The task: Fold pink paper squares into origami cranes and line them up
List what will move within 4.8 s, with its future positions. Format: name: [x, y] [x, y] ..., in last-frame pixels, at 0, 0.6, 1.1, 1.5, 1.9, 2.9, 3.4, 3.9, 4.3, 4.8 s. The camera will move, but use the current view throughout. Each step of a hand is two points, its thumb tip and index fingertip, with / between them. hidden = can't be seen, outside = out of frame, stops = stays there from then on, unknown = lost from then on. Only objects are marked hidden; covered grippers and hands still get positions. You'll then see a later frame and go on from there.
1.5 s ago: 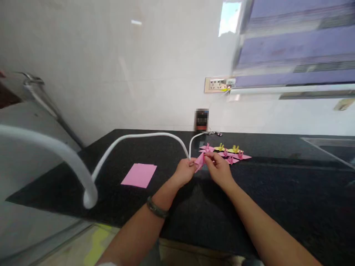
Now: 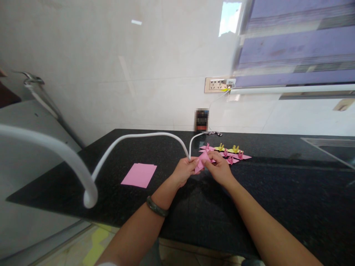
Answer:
partly folded pink origami paper: [201, 162] [200, 161] [200, 160] [200, 160] [201, 161] [199, 162] [202, 166] [203, 171] [195, 161] [198, 164]
left hand: [199, 160]/[203, 161] [203, 165]/[205, 164] [203, 164]/[205, 161] [203, 164]/[204, 160] [197, 159]/[200, 159] [197, 157]/[199, 159] [201, 162]/[203, 163] [205, 168]/[204, 170] [195, 158]/[194, 160] [199, 162]/[197, 161]
right hand: [206, 161]/[204, 162] [204, 161]/[202, 163] [201, 166]/[197, 162] [201, 166]/[196, 162] [206, 160]/[199, 161] [205, 162]/[205, 167] [206, 160]/[204, 163] [204, 161]/[201, 162] [199, 170]/[201, 161] [204, 162]/[202, 161]

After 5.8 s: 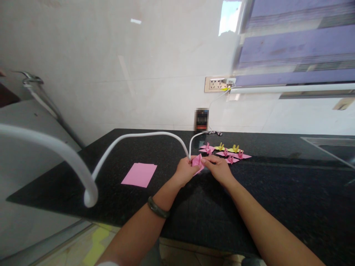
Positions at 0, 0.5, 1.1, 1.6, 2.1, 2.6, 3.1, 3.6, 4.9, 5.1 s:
right hand: [204, 161]/[200, 160] [202, 162]/[200, 160] [204, 161]/[203, 165] [204, 160]/[202, 164] [204, 160]/[202, 163] [204, 160]/[202, 164] [206, 159]/[204, 165] [202, 164]/[205, 168] stops

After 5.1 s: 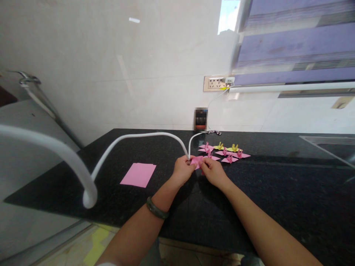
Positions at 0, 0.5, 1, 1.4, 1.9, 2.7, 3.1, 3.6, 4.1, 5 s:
partly folded pink origami paper: [197, 162] [197, 162] [197, 162] [198, 166] [198, 167] [198, 170] [198, 170] [198, 170] [199, 170] [195, 165]
left hand: [198, 165]/[197, 159] [197, 166]/[198, 159] [195, 167]/[196, 159] [199, 162]/[199, 164] [197, 159]/[198, 158] [200, 164]/[200, 164] [199, 164]/[200, 165] [200, 163]/[200, 165] [202, 165]/[201, 165] [198, 163]/[196, 159]
right hand: [202, 163]/[204, 170] [203, 162]/[203, 167] [208, 157]/[205, 158] [203, 161]/[200, 159] [204, 162]/[200, 164] [202, 163]/[198, 163] [202, 163]/[198, 163] [203, 162]/[199, 164] [205, 161]/[200, 162] [201, 163]/[201, 165]

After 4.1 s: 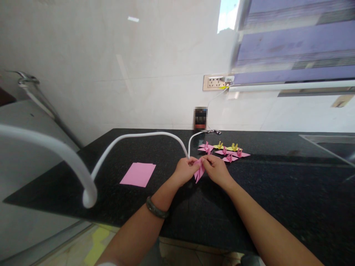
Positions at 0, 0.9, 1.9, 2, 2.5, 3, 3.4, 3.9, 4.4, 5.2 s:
partly folded pink origami paper: [199, 169] [195, 164] [197, 169] [197, 169] [196, 169] [195, 169] [197, 163] stops
left hand: [201, 164]/[201, 164] [198, 162]/[196, 158] [201, 166]/[200, 167] [201, 165]/[200, 166] [201, 165]/[200, 167] [201, 164]/[199, 167] [199, 170]/[198, 159] [197, 160]/[196, 155] [199, 162]/[200, 162] [197, 160]/[198, 162]
right hand: [205, 160]/[200, 162] [200, 163]/[201, 165] [204, 164]/[201, 166] [204, 164]/[201, 166] [204, 161]/[200, 164] [200, 162]/[200, 164] [205, 160]/[204, 163] [199, 164]/[200, 170] [202, 162]/[204, 168] [202, 159]/[201, 162]

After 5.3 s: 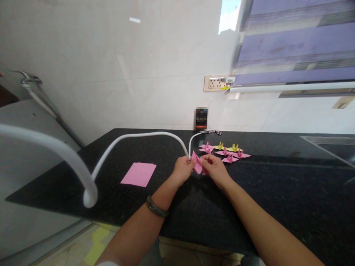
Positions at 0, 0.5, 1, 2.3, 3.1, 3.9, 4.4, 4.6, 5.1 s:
partly folded pink origami paper: [197, 163] [198, 166] [196, 165] [194, 162] [199, 159] [197, 159] [199, 163] [200, 165] [203, 168]
left hand: [198, 160]/[198, 161] [198, 159]/[199, 162] [197, 158]/[197, 160] [194, 155]/[194, 158] [199, 162]/[194, 158] [204, 163]/[204, 163] [200, 159]/[202, 159] [201, 161]/[201, 161] [205, 165]/[205, 166]
right hand: [201, 160]/[200, 162] [199, 162]/[201, 162] [200, 162]/[199, 162] [200, 165]/[200, 169] [206, 158]/[205, 160] [201, 164]/[201, 156] [204, 160]/[204, 164] stops

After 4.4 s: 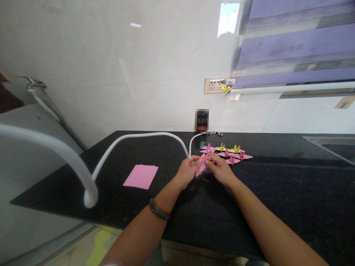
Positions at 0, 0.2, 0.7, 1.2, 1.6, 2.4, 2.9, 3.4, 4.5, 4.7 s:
left hand: [202, 161]/[204, 160] [203, 162]/[203, 162] [207, 167]/[207, 168] [204, 166]/[205, 168] [204, 167]/[205, 169] [204, 167]/[205, 170] [203, 164]/[203, 169] [202, 163]/[202, 169] [205, 168]/[204, 171] [204, 167]/[204, 170]

